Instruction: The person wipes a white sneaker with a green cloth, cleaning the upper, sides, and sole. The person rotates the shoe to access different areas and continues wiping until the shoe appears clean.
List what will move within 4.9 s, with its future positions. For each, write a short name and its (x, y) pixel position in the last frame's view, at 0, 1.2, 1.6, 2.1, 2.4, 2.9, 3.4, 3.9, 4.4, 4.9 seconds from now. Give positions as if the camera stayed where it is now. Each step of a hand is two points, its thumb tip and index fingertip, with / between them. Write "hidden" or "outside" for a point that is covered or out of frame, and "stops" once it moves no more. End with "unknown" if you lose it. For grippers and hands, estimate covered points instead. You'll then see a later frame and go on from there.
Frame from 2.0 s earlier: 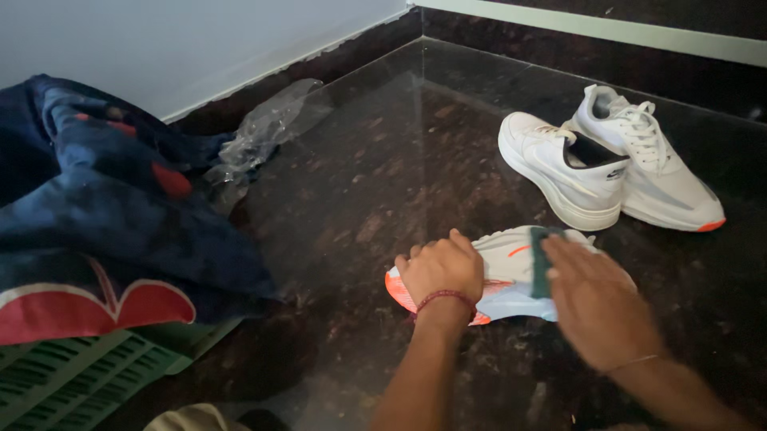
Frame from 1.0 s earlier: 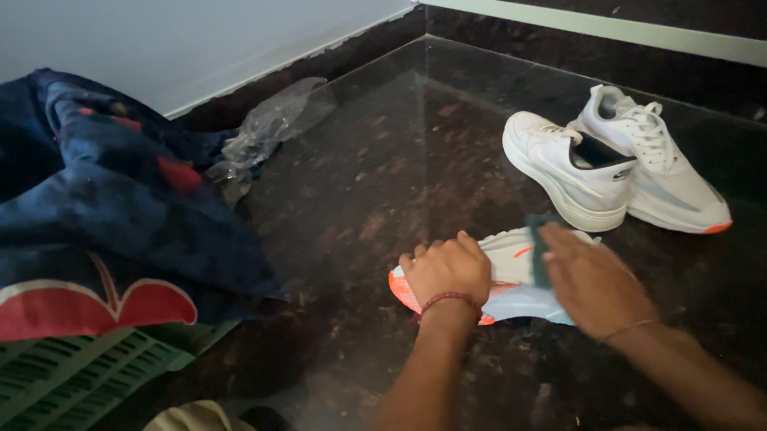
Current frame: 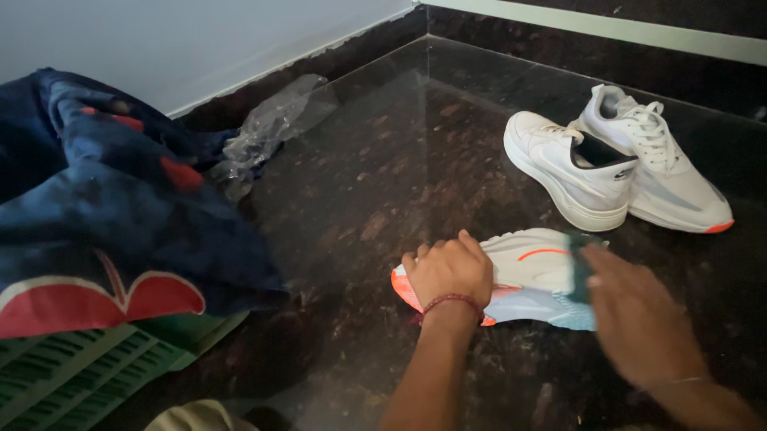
white sneaker with orange and blue sole: (515, 279) (516, 276) (516, 280) (525, 284) (531, 304) (481, 323) (502, 338) (506, 325) (508, 311) (516, 316)
green cloth: (580, 266) (489, 234) (580, 263) (609, 256) (652, 261) (598, 409) (528, 259) (540, 263) (538, 263) (556, 265)
left hand: (465, 235)/(460, 263) (461, 233)/(457, 262) (466, 239)/(461, 264) (477, 269)/(468, 261) (493, 312)/(466, 267) (452, 283)/(452, 249) (512, 257)/(502, 280) (523, 289)/(495, 284) (484, 250)/(457, 278) (499, 267)/(458, 271)
right hand: (598, 281)/(595, 252) (500, 273)/(489, 241) (593, 272)/(590, 248) (627, 244)/(629, 243) (643, 280)/(647, 260) (569, 375)/(559, 387) (542, 273)/(525, 259) (545, 281)/(548, 270) (543, 275)/(537, 267) (596, 271)/(589, 265)

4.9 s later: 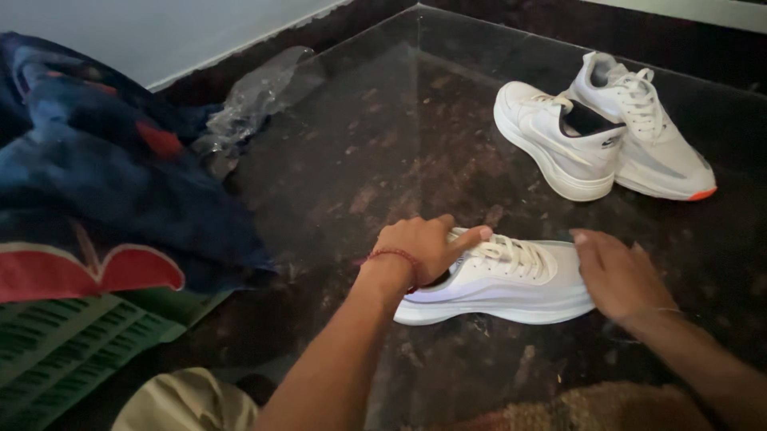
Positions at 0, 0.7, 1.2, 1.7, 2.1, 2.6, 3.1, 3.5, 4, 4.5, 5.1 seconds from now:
white sneaker with orange and blue sole: (503, 280) (490, 278) (489, 278) (494, 269) (492, 267) (492, 267) (494, 270) (490, 268) (486, 281) (494, 279) (498, 247)
green cloth: (543, 232) (565, 236) (557, 232) (548, 228) (535, 239) (573, 265) (580, 225) (574, 233) (553, 257) (558, 252) (529, 230)
left hand: (486, 232)/(447, 239) (486, 222)/(450, 243) (487, 222)/(449, 240) (485, 214)/(448, 234) (482, 212)/(448, 234) (482, 212)/(447, 235) (484, 217)/(452, 233) (486, 215)/(451, 233) (484, 224)/(454, 234) (471, 202)/(444, 226) (463, 201)/(450, 203)
right hand: (582, 235)/(576, 231) (580, 230)/(581, 240) (517, 241)/(505, 229) (566, 241)/(562, 231) (552, 283)/(538, 241) (575, 293)/(577, 260) (604, 237)/(592, 227) (599, 251)/(584, 234) (527, 287)/(536, 237) (531, 303)/(538, 237) (517, 249)/(518, 202)

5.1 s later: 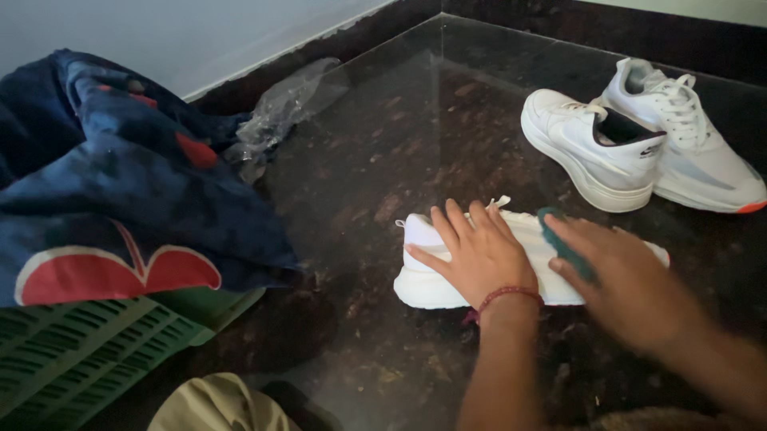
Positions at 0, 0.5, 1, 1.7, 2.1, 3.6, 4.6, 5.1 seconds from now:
white sneaker with orange and blue sole: (530, 260) (525, 260) (523, 250) stops
green cloth: (563, 243) (633, 237) (562, 222) (604, 228) (536, 238) (550, 222) (597, 219) (599, 215)
left hand: (493, 212)/(478, 213) (494, 213)/(481, 215) (500, 209)/(482, 188) (495, 229)/(476, 198) stops
right hand: (550, 262)/(551, 213) (634, 240)/(653, 224) (567, 249)/(571, 204) (600, 243)/(616, 208) (549, 277)/(546, 223) (553, 243)/(561, 207) (610, 233)/(623, 213) (603, 225)/(624, 211)

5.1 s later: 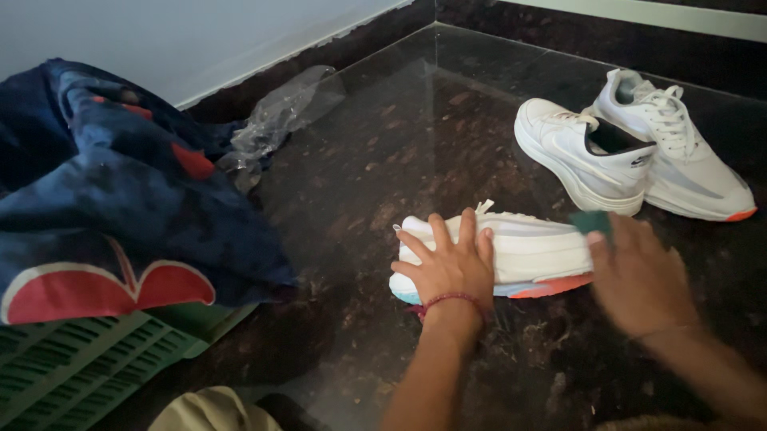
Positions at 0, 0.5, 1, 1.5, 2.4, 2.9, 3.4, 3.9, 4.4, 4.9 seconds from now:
green cloth: (591, 224) (488, 273) (489, 255) (450, 244) (498, 234) (417, 233) (476, 228) (443, 240) (443, 218) (448, 241)
left hand: (485, 235)/(465, 210) (478, 208)/(464, 208) (476, 232)/(467, 211) (439, 235)/(429, 228) (536, 243)/(490, 210) (441, 226)/(398, 219) (550, 246)/(528, 203) (468, 245)/(430, 213) (487, 208)/(444, 188) (494, 257)/(448, 221)
right hand: (595, 234)/(615, 220) (465, 291)/(469, 220) (555, 301)/(539, 217) (555, 299)/(544, 217) (550, 297)/(538, 216) (553, 302)/(541, 215) (555, 294)/(544, 223) (549, 300)/(537, 217) stops

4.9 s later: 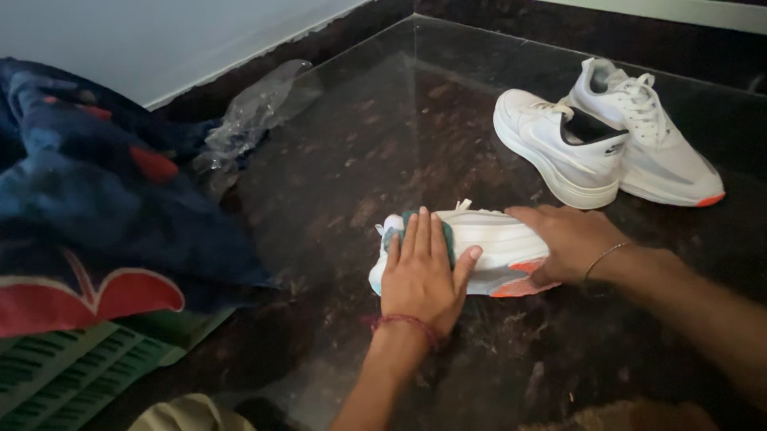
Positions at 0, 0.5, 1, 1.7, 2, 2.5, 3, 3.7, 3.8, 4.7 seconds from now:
green cloth: (429, 235) (417, 214) (408, 227) (492, 228) (492, 228) (473, 224) (508, 222) (558, 219) (568, 217) (574, 212)
left hand: (474, 249)/(428, 214) (433, 215)/(405, 198) (414, 244)/(405, 232) (444, 190)/(430, 174) (436, 219)/(429, 212) (434, 218)/(431, 218) stops
right hand: (535, 287)/(512, 209) (540, 287)/(514, 209) (542, 288)/(512, 210) (542, 282)/(526, 229) (533, 291)/(519, 222) (468, 242)/(471, 210) (577, 208)/(576, 222) (578, 233)/(578, 206) (584, 221)/(582, 200) (591, 213)/(587, 213)

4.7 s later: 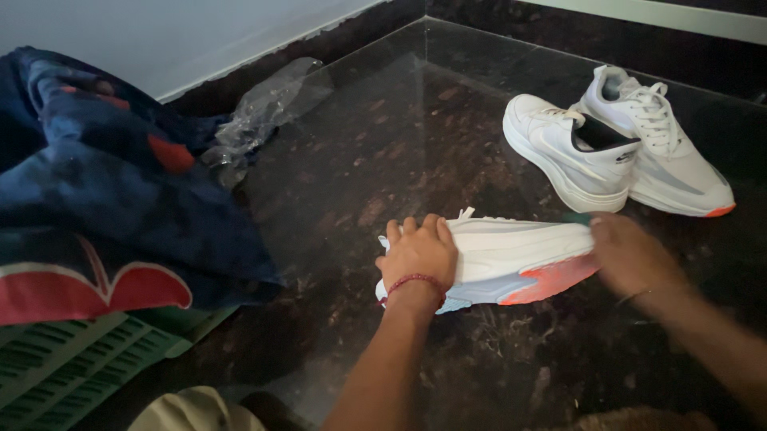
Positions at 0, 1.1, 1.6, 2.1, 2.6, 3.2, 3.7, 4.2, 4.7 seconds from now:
white sneaker with orange and blue sole: (497, 261) (495, 263) (500, 263) (499, 265) (502, 271) (509, 291) (502, 279) stops
green cloth: (582, 219) (555, 220) (492, 226) (536, 235) (538, 229) (563, 262) (557, 277) (564, 256) hidden
left hand: (442, 224)/(436, 225) (441, 225)/(435, 225) (442, 226)/(439, 226) (439, 229)/(435, 229) (438, 239)/(435, 235) (398, 226)/(394, 220) (399, 225)/(402, 218) (398, 222)/(408, 218) (417, 220)/(416, 232)
right hand: (601, 221)/(596, 220) (565, 217)/(569, 231) (480, 283)/(476, 234) (545, 257)/(545, 223) (549, 236)/(554, 236) (565, 284)/(573, 254) (553, 302)/(568, 260) (573, 278)/(579, 253) (538, 247)/(528, 237)

